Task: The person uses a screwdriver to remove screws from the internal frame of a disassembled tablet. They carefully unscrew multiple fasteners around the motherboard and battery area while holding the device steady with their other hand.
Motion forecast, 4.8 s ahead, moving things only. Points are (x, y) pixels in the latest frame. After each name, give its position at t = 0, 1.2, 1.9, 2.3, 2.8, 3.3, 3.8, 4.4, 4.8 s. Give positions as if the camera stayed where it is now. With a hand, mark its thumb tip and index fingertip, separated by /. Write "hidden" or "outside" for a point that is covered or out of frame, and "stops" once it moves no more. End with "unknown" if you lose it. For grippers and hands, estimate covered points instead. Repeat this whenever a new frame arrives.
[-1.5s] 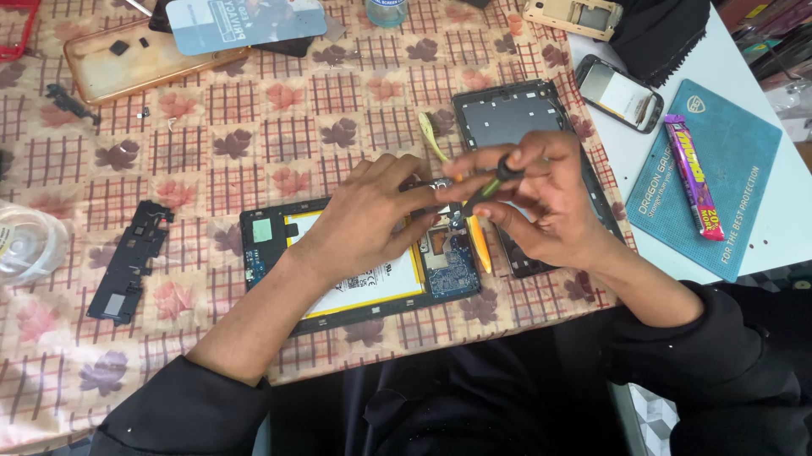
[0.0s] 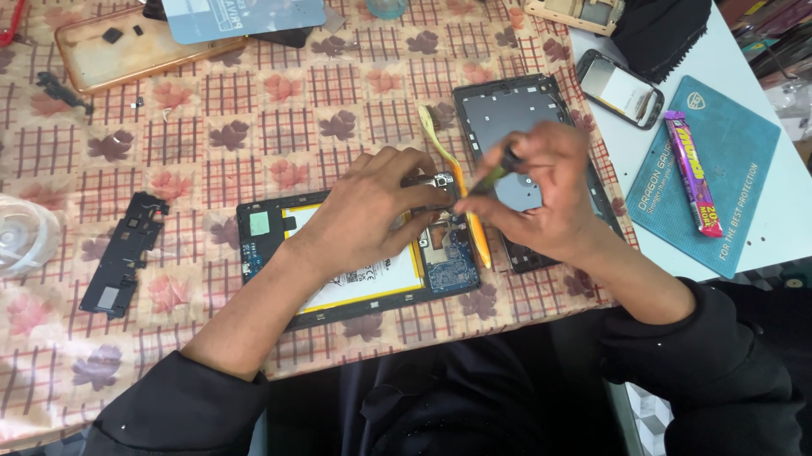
black and green precision screwdriver: (486, 184) (576, 177) (576, 179) (509, 166) (490, 173) (485, 175) stops
left hand: (432, 222)/(441, 203) (441, 240)/(448, 204) (441, 242)/(450, 204) (438, 230)/(449, 206) stops
right hand: (465, 201)/(520, 141) (562, 194)/(629, 123) (561, 200)/(626, 135) (501, 196)/(546, 110) (483, 200)/(520, 115) (478, 204)/(515, 117) (481, 204)/(523, 125) stops

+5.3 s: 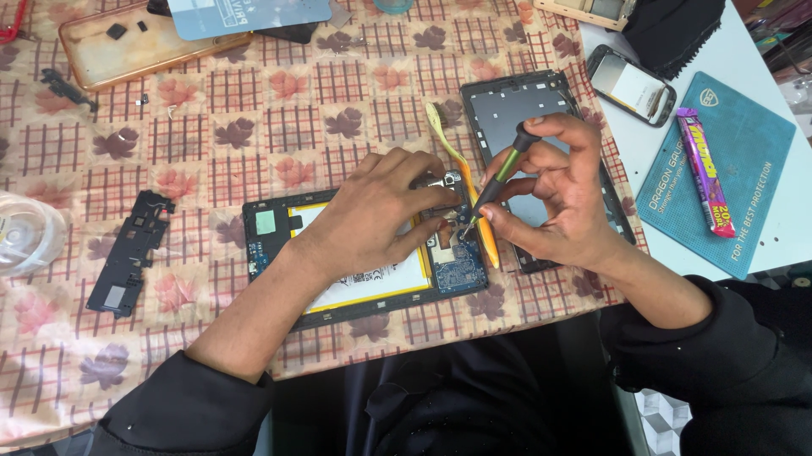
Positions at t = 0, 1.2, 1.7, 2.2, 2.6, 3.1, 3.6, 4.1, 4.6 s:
black and green precision screwdriver: (496, 181) (492, 211) (497, 204) (496, 216) (495, 209) (489, 218) (489, 213) (542, 170) (602, 172)
left hand: (443, 229)/(454, 205) (441, 230)/(449, 208) (440, 228)/(451, 206) (437, 229)/(449, 202) (436, 230)/(449, 204) (438, 240)/(448, 208) (440, 249)/(446, 209) (435, 259)/(451, 207) (437, 259)/(454, 203)
right hand: (488, 208)/(531, 128) (475, 237)/(524, 183) (484, 227)/(526, 172) (496, 238)/(530, 195) (485, 232)/(529, 176) (488, 233)/(514, 190) (484, 228)/(523, 182) (535, 196)/(599, 115) (597, 183)/(641, 105)

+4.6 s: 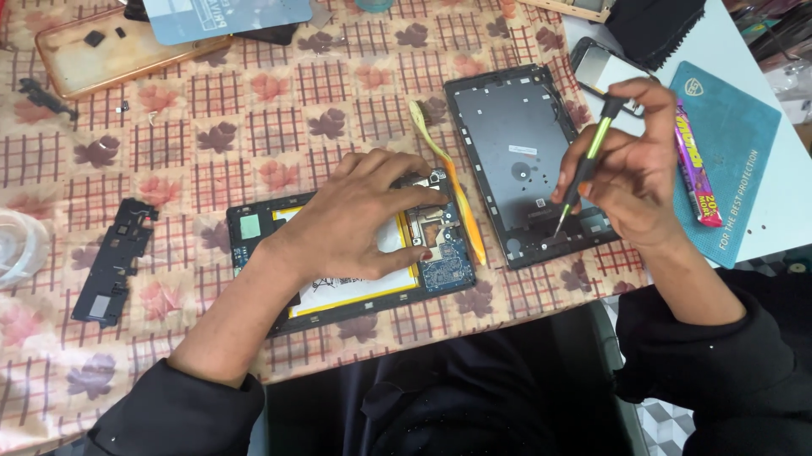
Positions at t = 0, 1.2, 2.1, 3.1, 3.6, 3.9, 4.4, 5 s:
black and green precision screwdriver: (586, 166) (483, 199) (457, 212) (455, 210) (459, 212) (461, 214) (461, 231) (444, 243)
left hand: (425, 258)/(440, 202) (422, 259)/(437, 205) (420, 255)/(438, 203) (421, 261)/(436, 198) (420, 262)/(438, 201) (422, 263)/(441, 185) (413, 255)/(444, 191) (411, 263)/(441, 200)
right hand: (582, 178)/(623, 98) (489, 224)/(521, 139) (460, 235)/(486, 162) (464, 229)/(486, 152) (465, 231)/(489, 161) (469, 230)/(498, 160) (458, 252)/(491, 197) (450, 264)/(452, 221)

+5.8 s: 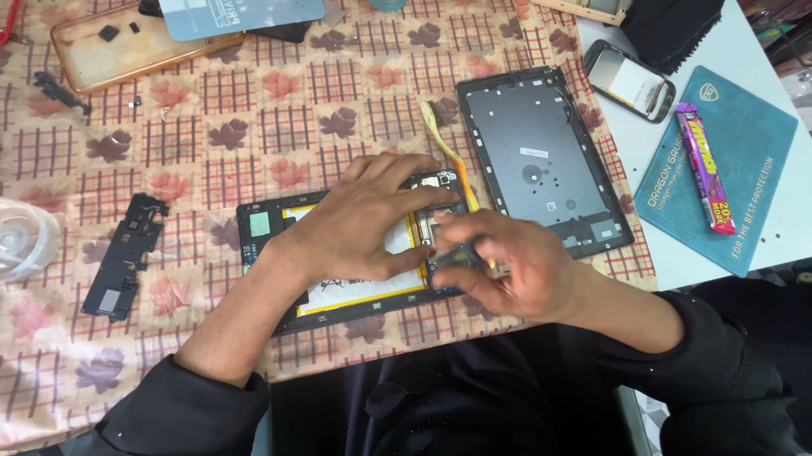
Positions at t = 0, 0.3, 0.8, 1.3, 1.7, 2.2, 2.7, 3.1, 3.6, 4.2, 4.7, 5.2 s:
black and green precision screwdriver: (462, 257) (463, 244) (478, 257) (457, 246) (722, 188) (716, 217) (712, 210) (725, 210) (573, 252) (556, 256) stops
left hand: (424, 262)/(452, 201) (427, 266)/(451, 203) (421, 271)/(452, 203) (422, 272)/(452, 202) (438, 267)/(457, 195) (440, 269)/(459, 198) (441, 269)/(461, 197) (442, 269)/(460, 197) (445, 276)/(460, 212) (442, 281)/(459, 210) (444, 280)/(460, 210) (446, 291)/(470, 244)
right hand: (443, 285)/(474, 229) (456, 274)/(491, 220) (445, 294)/(492, 210) (460, 267)/(486, 224) (676, 206)/(682, 216) (678, 235)/(791, 196) (682, 226)/(790, 187) (691, 226)/outside (553, 269)/(648, 221) (535, 274)/(624, 233) (536, 274)/(625, 237) (539, 271)/(628, 229)

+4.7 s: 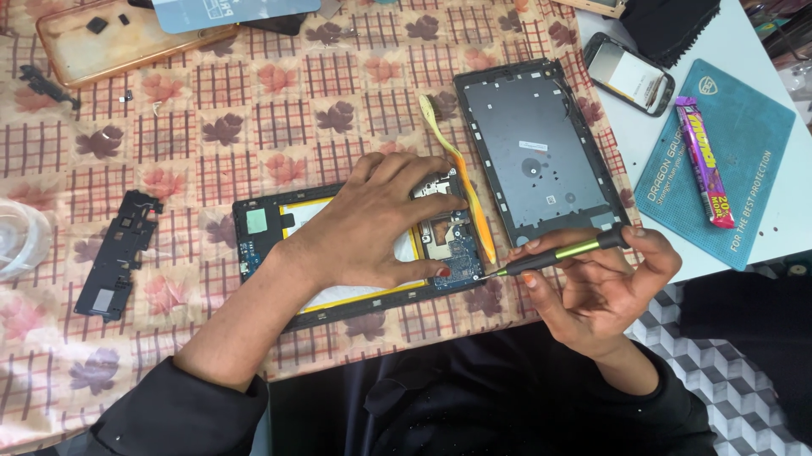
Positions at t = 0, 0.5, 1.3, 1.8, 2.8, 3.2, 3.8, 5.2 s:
black and green precision screwdriver: (554, 256) (555, 251) (544, 269) (520, 280) (493, 273) (509, 279) (511, 287) (520, 276)
left hand: (439, 277)/(456, 206) (441, 288)/(466, 241) (441, 305)/(450, 287) (441, 305)/(452, 283) (398, 159)/(415, 152) (380, 140)/(395, 134) (385, 155)/(399, 143) (396, 160)/(408, 147)
right hand: (533, 271)/(622, 233) (535, 268)/(624, 225) (523, 283)/(603, 255) (524, 306)/(558, 273) (497, 292)/(517, 266) (478, 300)/(531, 257) (506, 301)/(542, 273) (511, 306)/(538, 276)

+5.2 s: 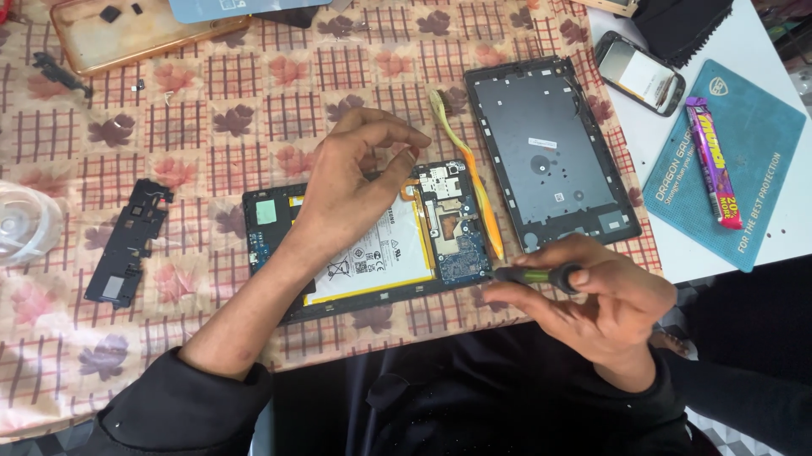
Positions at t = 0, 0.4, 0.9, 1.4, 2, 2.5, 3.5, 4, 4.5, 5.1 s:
black and green precision screwdriver: (533, 275) (530, 275) (532, 271) (524, 284) (532, 263) (528, 260) (561, 246) stops
left hand: (411, 157)/(423, 145) (412, 159)/(424, 146) (414, 161)/(426, 149) (416, 159)/(426, 148) (417, 164)/(429, 151) (420, 166)/(433, 154) (423, 168)/(436, 158) (421, 172)/(438, 160) (428, 178)/(440, 168) (429, 181)/(440, 170)
right hand: (523, 304)/(553, 275) (518, 304)/(553, 270) (518, 291)/(562, 261) (523, 296)/(560, 269) (509, 284)/(574, 250) (513, 286)/(557, 252) (554, 250)/(632, 220) (558, 248)/(639, 222) stops

